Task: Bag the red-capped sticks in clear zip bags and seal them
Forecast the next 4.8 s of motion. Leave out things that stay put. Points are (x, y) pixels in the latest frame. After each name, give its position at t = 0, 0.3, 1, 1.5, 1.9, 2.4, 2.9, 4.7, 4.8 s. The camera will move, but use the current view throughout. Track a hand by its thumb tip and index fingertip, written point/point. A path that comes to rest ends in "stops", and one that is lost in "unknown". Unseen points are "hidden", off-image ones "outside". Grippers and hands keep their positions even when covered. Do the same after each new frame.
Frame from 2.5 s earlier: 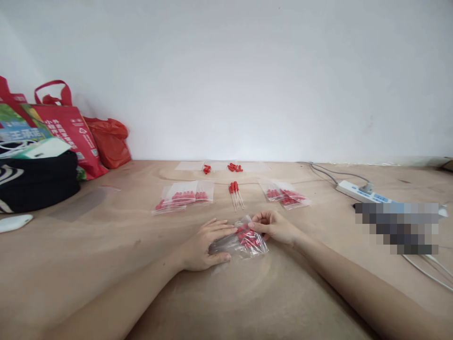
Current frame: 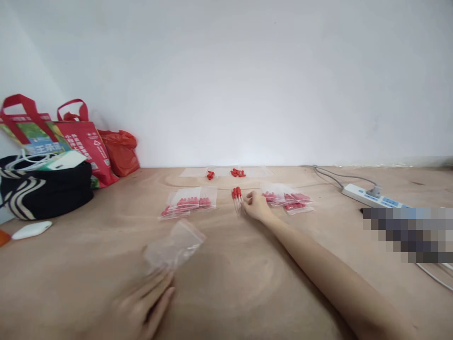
clear zip bag with red seal line: (174, 246) (245, 246) (244, 241) (249, 242) (249, 243) (249, 241) (246, 241) stops
red-capped clear stick: (241, 197) (241, 196) (257, 194) (279, 214) (277, 219) (277, 218) (253, 236) (247, 245) (247, 246)
left hand: (152, 300)/(166, 282) (229, 286)/(241, 278) (237, 272)/(239, 250) (241, 270)/(249, 243) (238, 269)/(246, 250) (237, 268)/(246, 245) (236, 264)/(243, 236) (230, 258)/(236, 245) (230, 257)/(236, 246)
right hand: (246, 204)/(248, 202) (240, 202)/(242, 204) (259, 208)/(257, 196) (281, 202)/(281, 209) (280, 206)/(277, 211) (279, 208)/(280, 208) (266, 227)/(261, 224) unknown

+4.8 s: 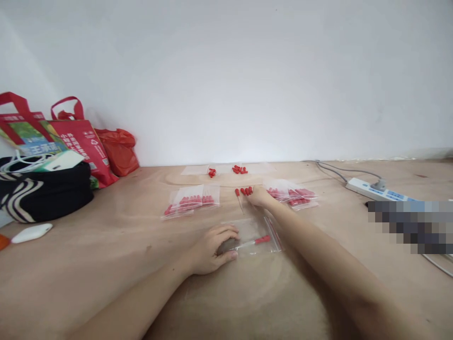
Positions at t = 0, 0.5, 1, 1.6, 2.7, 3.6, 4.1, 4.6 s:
red-capped clear stick: (251, 195) (286, 207) (286, 212) (258, 233) (252, 239) hidden hidden hidden
red-capped clear stick: hidden (251, 203) (251, 203) (251, 203) hidden (261, 223) (255, 233) hidden
left hand: (236, 255)/(241, 243) (236, 254)/(242, 241) (236, 254)/(242, 241) (236, 254)/(241, 235) (236, 257)/(243, 239) (236, 255)/(242, 233) (236, 255)/(242, 233) (236, 256)/(241, 242)
right hand: (245, 197)/(247, 199) (283, 198)/(281, 203) (285, 207)/(293, 202) (268, 232)/(265, 230) unknown

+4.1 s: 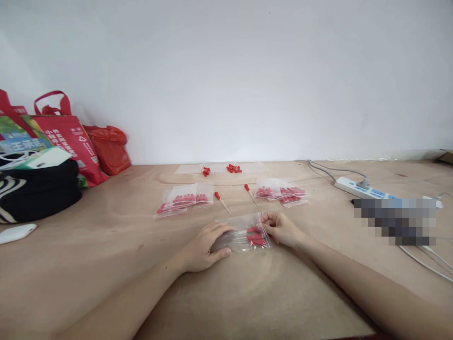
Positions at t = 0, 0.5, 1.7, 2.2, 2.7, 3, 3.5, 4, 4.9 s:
red-capped clear stick: (251, 194) (250, 192) (254, 219) (247, 227) hidden hidden hidden hidden hidden
red-capped clear stick: (222, 202) (222, 202) (222, 202) (222, 202) (222, 202) (220, 199) (272, 195) (267, 211) (243, 225)
right hand: (258, 223)/(260, 227) (247, 193)/(247, 188) (265, 214)/(266, 215) (257, 223)/(256, 222) (248, 200)/(248, 202) (218, 201)/(220, 195) (271, 187)/(278, 177) (271, 204)/(275, 203) (252, 221)/(253, 224)

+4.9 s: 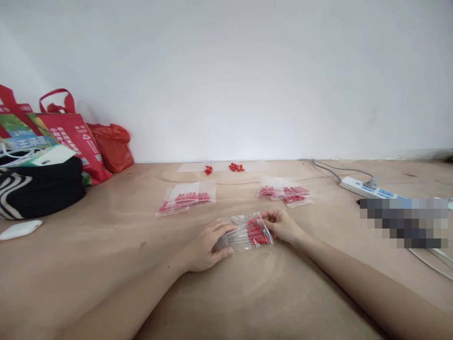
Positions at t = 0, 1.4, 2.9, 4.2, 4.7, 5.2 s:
clear zip bag with red seal line: (247, 231) (249, 205) (240, 196) (240, 196) (239, 197) (232, 191)
left hand: (231, 250)/(238, 229) (241, 224)/(244, 212) (234, 209)/(235, 210) (228, 208)/(235, 209) (228, 208)/(232, 208) (238, 210)/(237, 200)
right hand: (254, 221)/(255, 223) (258, 211)/(261, 212) (243, 206)/(240, 206) (251, 205)/(250, 207) (257, 204)/(259, 207) (269, 197)/(266, 191)

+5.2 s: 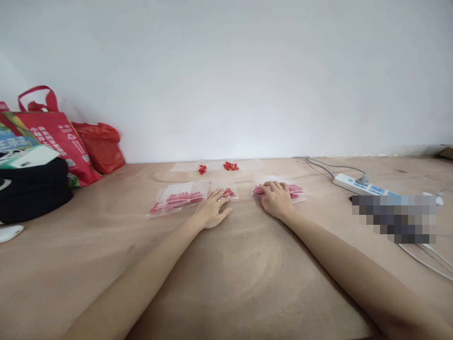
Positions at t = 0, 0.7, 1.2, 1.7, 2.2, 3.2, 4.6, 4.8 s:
clear zip bag of red-capped sticks: (263, 187) (251, 205) (249, 209) (249, 206) (248, 204) (247, 203) (246, 199) (246, 199)
left hand: (231, 210)/(231, 200) (240, 221)/(243, 213) (245, 224)/(247, 225) (242, 223)/(241, 225) (243, 223)/(242, 226) (236, 219)/(238, 218) (236, 212)/(240, 211) (237, 211)/(240, 211)
right hand: (263, 196)/(259, 190) (257, 208)/(252, 207) (253, 214)/(251, 217) (253, 219)/(250, 213) (261, 217)/(251, 208) (252, 224)/(250, 214) (248, 212)/(245, 213) (245, 212)/(243, 212)

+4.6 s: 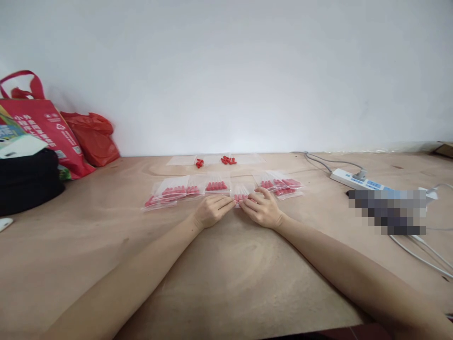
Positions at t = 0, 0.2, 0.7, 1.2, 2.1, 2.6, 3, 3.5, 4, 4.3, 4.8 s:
clear zip bag of red-capped sticks: (243, 193) (242, 192) (241, 191) (243, 190) (242, 192) (245, 182) (244, 181) stops
clear zip bag of red-capped sticks: (270, 181) (270, 181) (270, 181) (270, 181) (270, 181) (269, 181) (271, 181) (237, 217) (228, 216) (227, 216) (225, 212)
left hand: (232, 206)/(236, 205) (234, 205)/(237, 205) (232, 205)/(236, 205) (232, 204)/(236, 203) (235, 203)/(234, 204) (240, 190)/(239, 193) (243, 201)/(246, 196) (230, 231)/(234, 233) unknown
right hand: (245, 206)/(241, 207) (242, 206)/(239, 206) (247, 207)/(245, 209) (258, 202)/(254, 203) (259, 200)/(258, 203) (274, 193)/(270, 188) (278, 186)/(276, 188) (248, 231)/(245, 227) (247, 227)/(247, 229) (244, 229)/(239, 224) (243, 224)/(241, 226)

